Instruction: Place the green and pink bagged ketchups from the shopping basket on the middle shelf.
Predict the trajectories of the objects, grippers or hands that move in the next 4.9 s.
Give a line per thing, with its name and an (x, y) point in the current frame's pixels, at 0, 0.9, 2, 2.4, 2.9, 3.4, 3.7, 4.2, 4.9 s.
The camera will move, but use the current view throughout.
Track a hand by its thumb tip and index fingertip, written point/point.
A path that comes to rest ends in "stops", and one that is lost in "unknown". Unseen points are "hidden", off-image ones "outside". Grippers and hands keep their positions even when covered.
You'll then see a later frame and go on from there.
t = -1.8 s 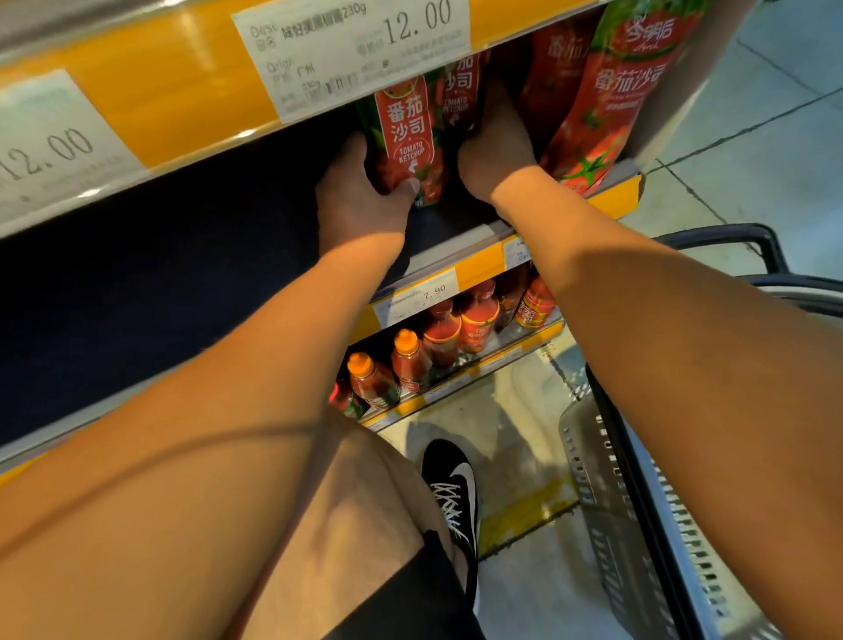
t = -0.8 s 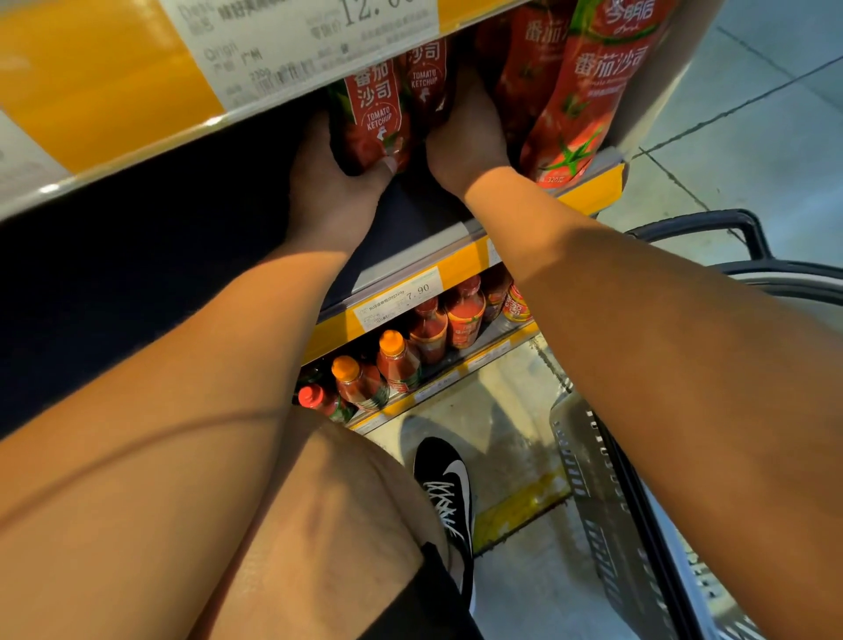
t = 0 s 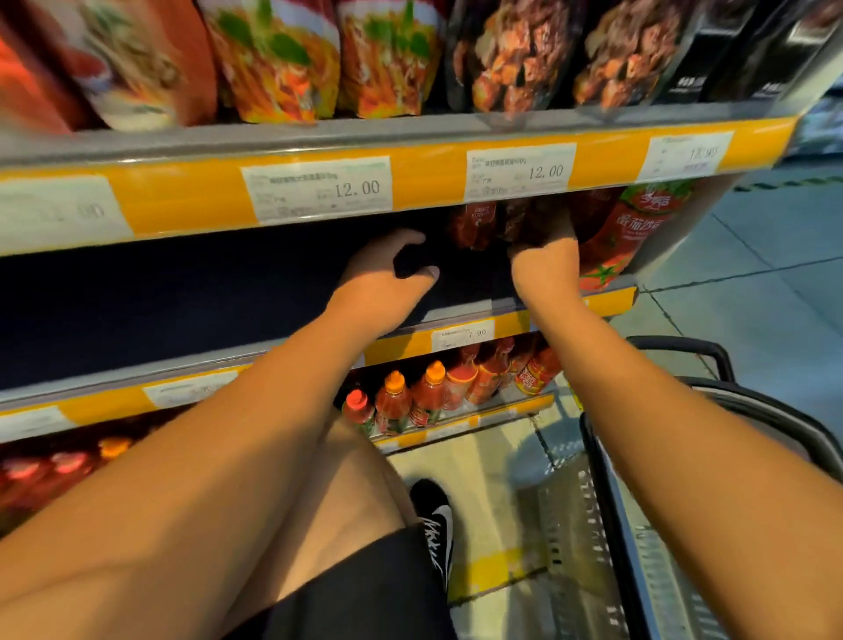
left hand: (433, 266)/(423, 235) (127, 396)/(116, 320) outside outside outside outside outside outside outside
right hand: (518, 253)/(524, 228) (152, 370)/(120, 308) outside outside outside outside outside outside outside

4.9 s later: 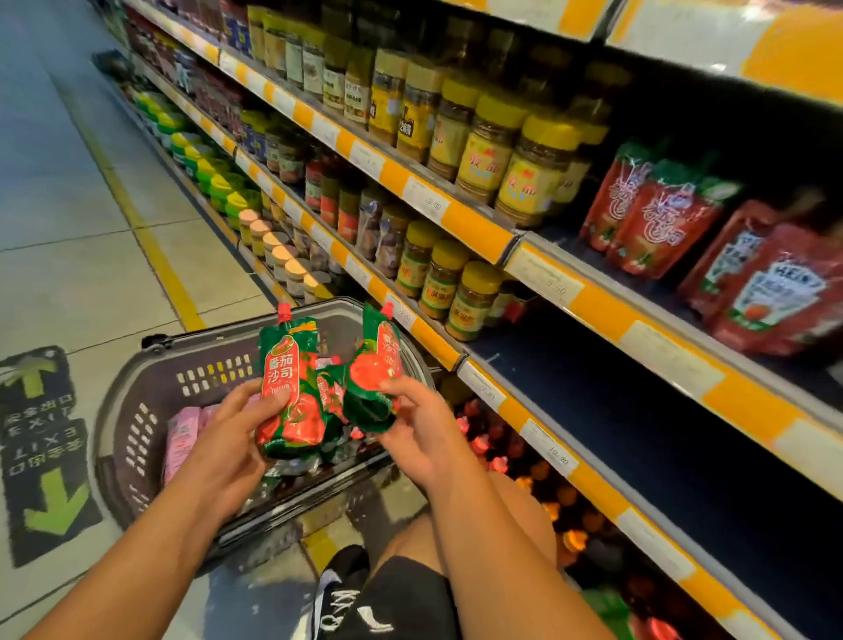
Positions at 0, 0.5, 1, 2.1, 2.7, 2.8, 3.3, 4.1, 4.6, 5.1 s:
green ketchup pouch: (290, 389) (404, 391) (683, 520) outside outside outside outside outside outside outside
green ketchup pouch: (374, 369) (554, 445) outside outside outside outside outside outside outside outside
left hand: (288, 397)/(284, 381) (399, 407)/(400, 382) (681, 533)/(655, 485) outside outside outside outside outside outside outside
right hand: (375, 394)/(367, 381) (538, 471)/(535, 425) outside outside outside outside outside outside outside outside

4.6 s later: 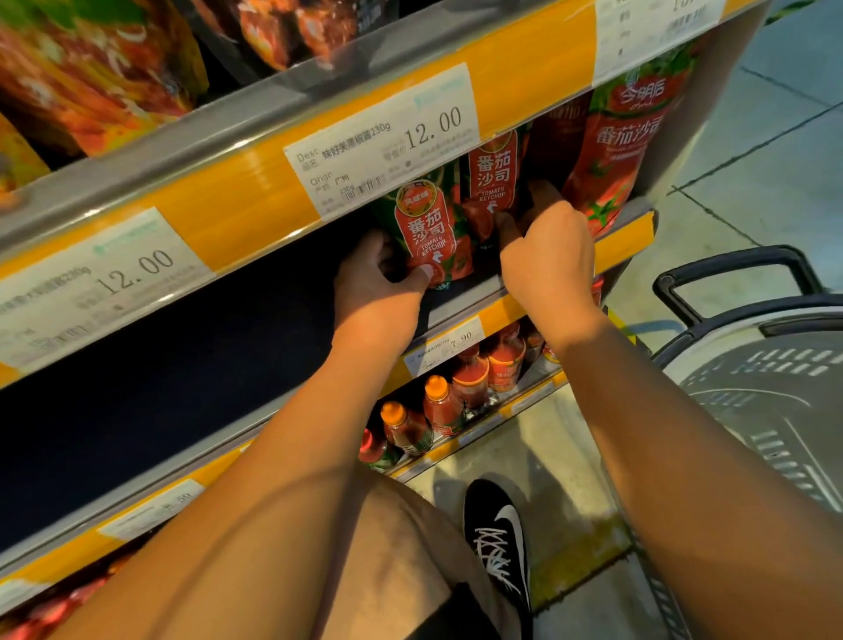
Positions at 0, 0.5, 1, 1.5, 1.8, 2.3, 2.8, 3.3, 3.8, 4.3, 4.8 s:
green ketchup pouch: (428, 231) (441, 218) (439, 215) (442, 223) (442, 223) (442, 223) (442, 223) hidden hidden hidden hidden
left hand: (431, 264)/(410, 246) (441, 249)/(415, 234) (442, 243)/(411, 230) (365, 272)/(339, 254) (320, 310)/(313, 295) (45, 568)/(22, 524) outside outside outside outside outside
right hand: (507, 216)/(524, 185) (513, 216)/(522, 196) (512, 216)/(522, 198) (515, 223)/(534, 201) (429, 264)/(443, 233) (71, 480)/(56, 436) outside outside outside outside outside

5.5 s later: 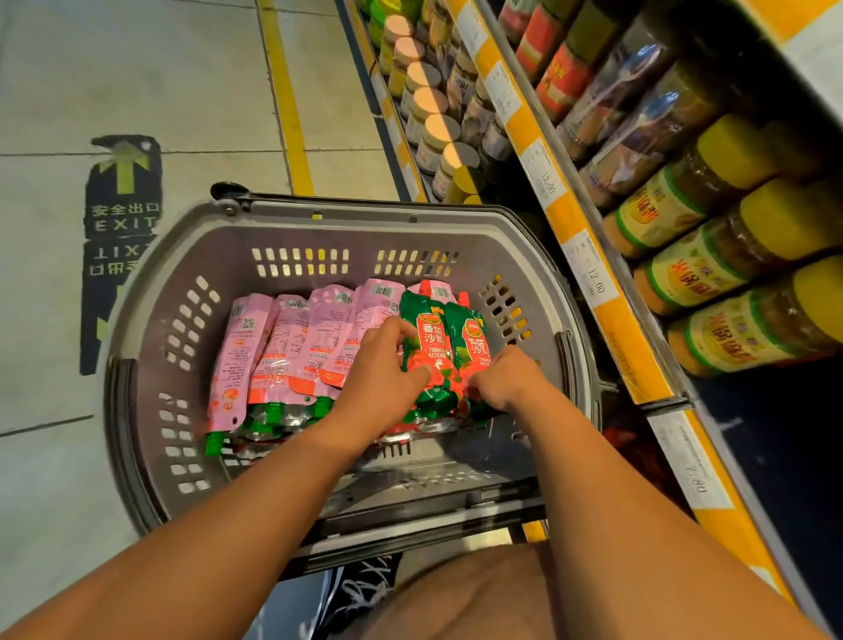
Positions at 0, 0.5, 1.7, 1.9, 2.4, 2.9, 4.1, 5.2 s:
green ketchup pouch: (428, 346) (426, 345) (437, 352) (432, 344) (433, 363) (459, 390) hidden outside
green ketchup pouch: (472, 352) (471, 362) (443, 417) (451, 415) (521, 405) (774, 545) hidden hidden
left hand: (430, 367)/(420, 337) (434, 364)/(418, 333) (433, 376)/(422, 326) (428, 376)/(417, 325) (433, 391)/(436, 360) (458, 400)/(472, 373) unknown
right hand: (475, 383)/(486, 382) (468, 399)/(497, 374) (456, 401)/(465, 388) (473, 403)/(479, 390) (551, 399)/(547, 394) outside unknown

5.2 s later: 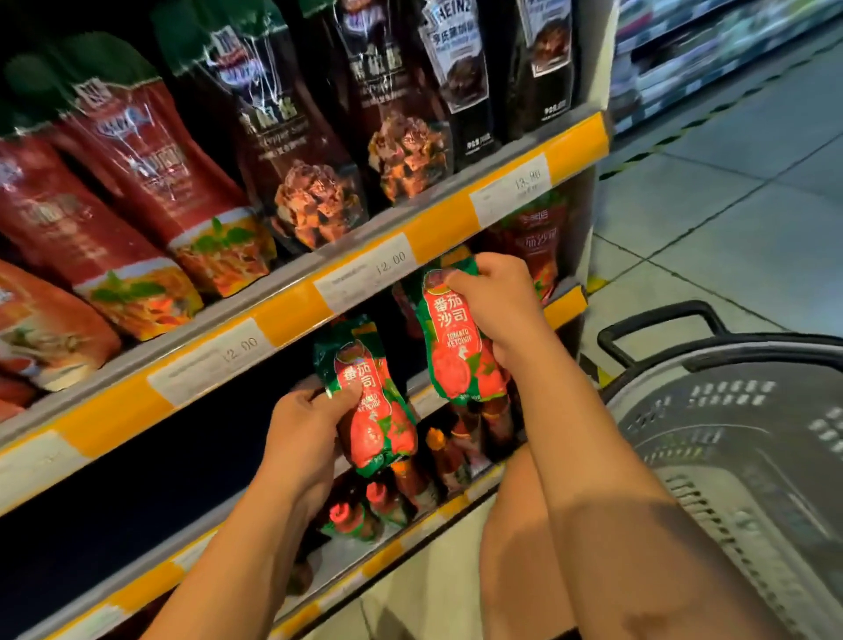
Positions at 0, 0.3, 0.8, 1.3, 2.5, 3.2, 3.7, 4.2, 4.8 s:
green ketchup pouch: (367, 396) (385, 357) (394, 337) (398, 331) (402, 327) (411, 319) (413, 317) stops
green ketchup pouch: (457, 330) (455, 304) (444, 303) (444, 302) (453, 294) (461, 287) (462, 283) (463, 290) (463, 290)
left hand: (361, 388)/(357, 379) (376, 349)/(333, 335) (388, 343)/(363, 315) (395, 337)/(372, 315) (416, 359)/(395, 343) (424, 356)/(404, 338) (427, 357)/(406, 334) (372, 363)/(352, 335) (129, 571)/(126, 534)
right hand: (444, 276)/(473, 297) (464, 252)/(473, 259) (434, 256)/(441, 243) (441, 267)/(451, 247) (475, 312)/(465, 289) (479, 311)/(493, 265) (484, 308)/(495, 263) (463, 316)/(465, 309) (224, 508)/(206, 483)

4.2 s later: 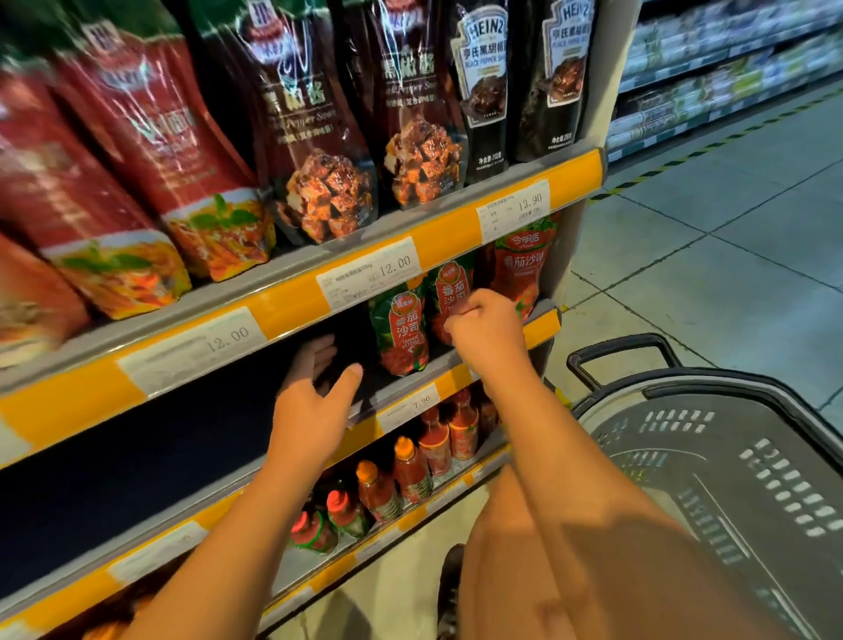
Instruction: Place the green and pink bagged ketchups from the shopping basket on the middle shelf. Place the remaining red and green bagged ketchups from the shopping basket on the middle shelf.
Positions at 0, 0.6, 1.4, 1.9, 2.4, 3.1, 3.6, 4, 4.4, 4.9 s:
left hand: (355, 366)/(336, 335) (62, 585)/(61, 542) outside outside outside outside outside unknown
right hand: (451, 326)/(454, 320) (184, 514)/(164, 484) outside outside outside outside outside outside outside outside

